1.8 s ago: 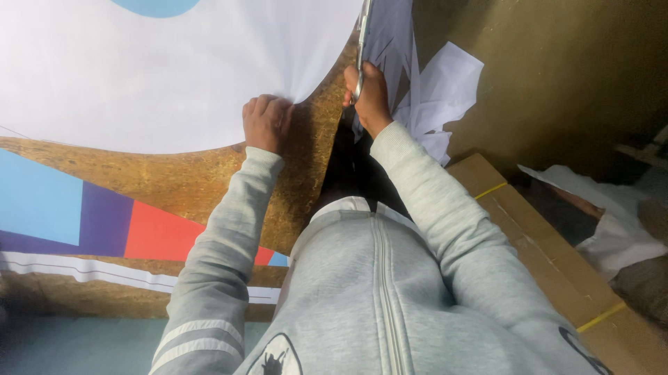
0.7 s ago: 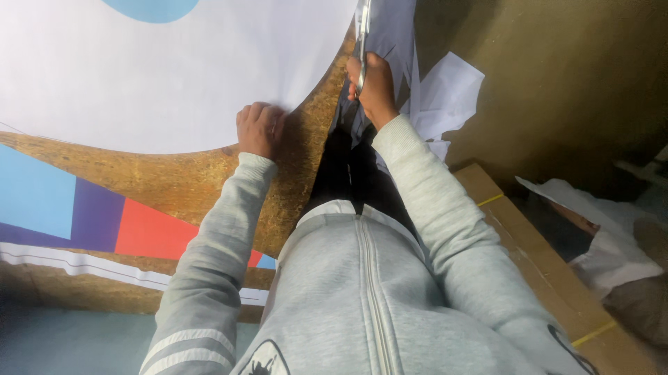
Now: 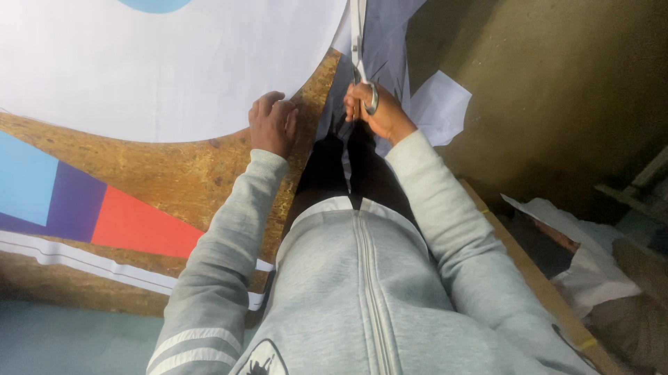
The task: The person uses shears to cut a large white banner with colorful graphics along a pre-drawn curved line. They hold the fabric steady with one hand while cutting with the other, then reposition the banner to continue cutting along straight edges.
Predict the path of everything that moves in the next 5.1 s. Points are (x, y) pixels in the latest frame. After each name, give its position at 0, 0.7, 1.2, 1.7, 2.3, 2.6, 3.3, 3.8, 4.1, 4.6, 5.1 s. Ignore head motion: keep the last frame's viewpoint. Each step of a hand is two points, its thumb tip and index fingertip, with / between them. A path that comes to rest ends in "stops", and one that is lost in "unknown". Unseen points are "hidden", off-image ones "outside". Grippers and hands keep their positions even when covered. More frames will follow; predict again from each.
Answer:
large metal shears: (358, 54) (356, 22) (362, 9) outside outside outside outside outside outside outside outside
left hand: (294, 111)/(289, 108) (322, 62)/(315, 54) (346, 33)/(341, 10) (352, 32)/(341, 11) (348, 36)/(343, 10) (348, 37)/(342, 12) stops
right hand: (348, 89)/(351, 98) (342, 53)/(349, 62) (349, 49)/(350, 58) (356, 30)/(359, 38) (366, 2)/(371, 7) outside outside outside outside outside outside

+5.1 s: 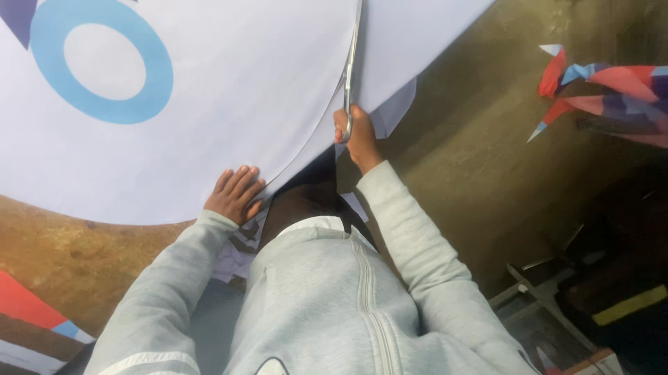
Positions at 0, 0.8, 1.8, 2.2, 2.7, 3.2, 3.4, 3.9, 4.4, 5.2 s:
large metal shears: (350, 73) (355, 49) outside outside outside outside outside outside outside outside
left hand: (263, 200)/(265, 181) (262, 201)/(265, 181) (279, 165)/(274, 158) (318, 33)/(314, 8) (351, 29)/(332, 2) (352, 33)/(334, 2) (351, 34)/(334, 2) (357, 32)/(335, 1) stops
right hand: (336, 117)/(340, 122) (345, 97)/(346, 102) (354, 45)/(357, 50) (361, 43)/(364, 47) (358, 11)/(361, 18) outside outside outside outside outside

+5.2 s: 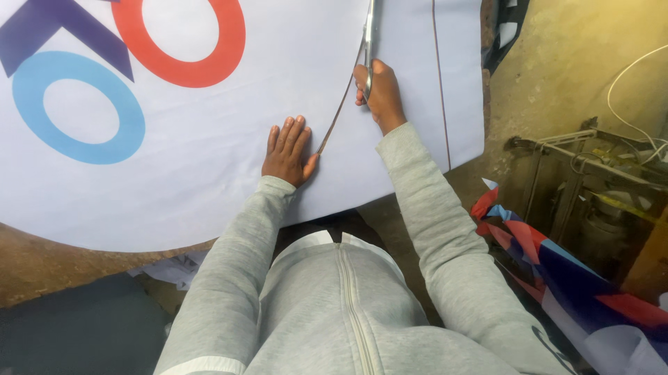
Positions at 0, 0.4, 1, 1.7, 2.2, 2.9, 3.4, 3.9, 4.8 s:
large metal shears: (369, 42) (372, 24) outside outside outside outside outside outside outside
right hand: (358, 76)/(369, 80) (361, 55)/(367, 60) (368, 31)/(373, 33) outside outside outside outside outside outside/(397, 3)

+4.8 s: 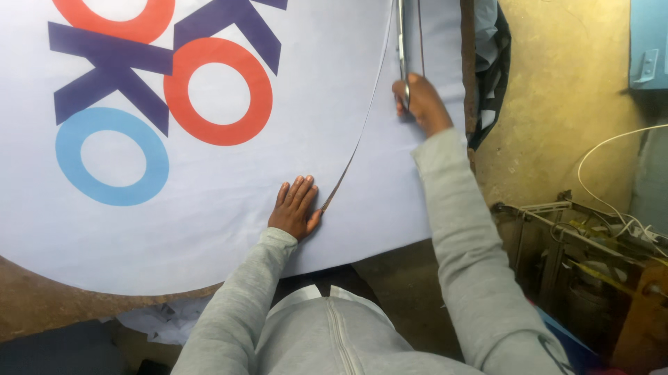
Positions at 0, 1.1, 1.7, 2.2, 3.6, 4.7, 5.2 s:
large metal shears: (402, 50) (382, 240) (263, 230) (237, 223) (289, 283) (291, 363) (302, 368)
white banner with colorful graphics: (228, 156) (228, 156) (228, 156) (219, 149) (236, 214) (237, 294) (240, 301)
left hand: (320, 211)/(317, 187) outside outside outside outside outside outside
right hand: (396, 88)/(397, 97) (355, 241)/(362, 242) (257, 258)/(277, 244) (242, 245)/(250, 244) (297, 312)/(302, 303) outside outside

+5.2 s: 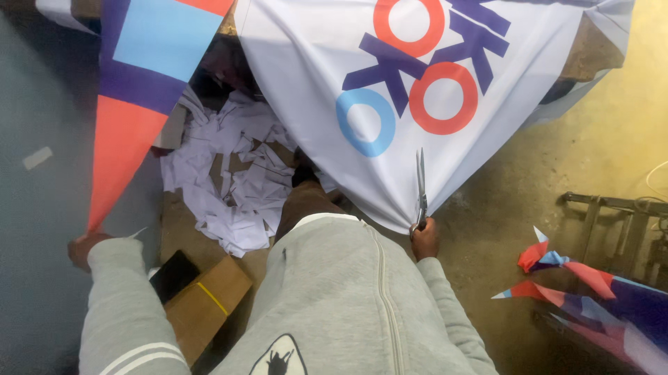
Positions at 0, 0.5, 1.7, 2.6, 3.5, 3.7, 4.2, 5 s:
large metal shears: (422, 196) (411, 210) (424, 212) (442, 122) (488, 23) outside outside outside
white banner with colorful graphics: (402, 92) (396, 102) (384, 97) (347, 61) (328, 63) (328, 45) outside outside
left hand: (118, 252)/(103, 254) (136, 237)/(78, 240) (162, 204)/(166, 205) (207, 41)/(205, 45) outside outside outside outside
right hand: (414, 225)/(419, 222) (403, 238)/(408, 237) (416, 235)/(418, 238) (413, 138)/(418, 138) (461, 31)/(459, 35) (464, 10)/(463, 12) outside outside

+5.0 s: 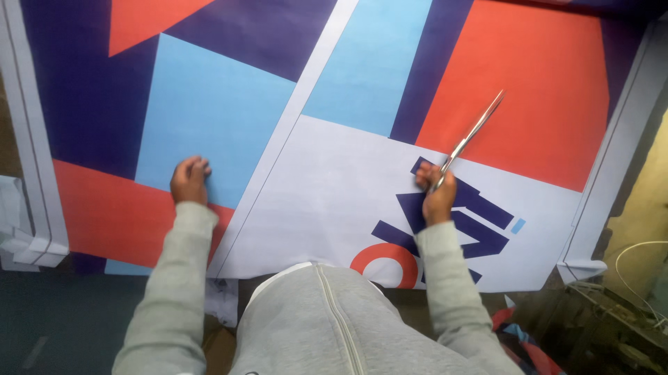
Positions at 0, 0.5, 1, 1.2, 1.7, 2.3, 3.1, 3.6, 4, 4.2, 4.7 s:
large metal shears: (461, 146) (407, 238) (369, 300) (364, 317) (331, 372) outside (188, 362) (183, 350) (190, 339) (193, 332) (191, 329)
white banner with colorful graphics: (334, 141) (334, 141) (324, 162) (325, 167) (304, 188) (284, 210) (251, 232) (248, 238) (244, 241) (243, 242) (239, 246)
left hand: (201, 164)/(197, 158) (171, 262)/(172, 259) (173, 241)/(174, 243) (177, 242)/(176, 245) (182, 232)/(177, 232) (233, 259)/(227, 259) (190, 282)/(218, 273) (196, 284)/(213, 272) (207, 283)/(202, 287) (208, 283)/(203, 287) (204, 287)/(205, 290)
right hand: (433, 168)/(435, 169) (385, 272)/(390, 266) (351, 321)/(352, 319) (344, 336)/(346, 333) outside outside outside outside (170, 373)/(170, 370) (173, 365)/(173, 365) (169, 358)/(172, 361)

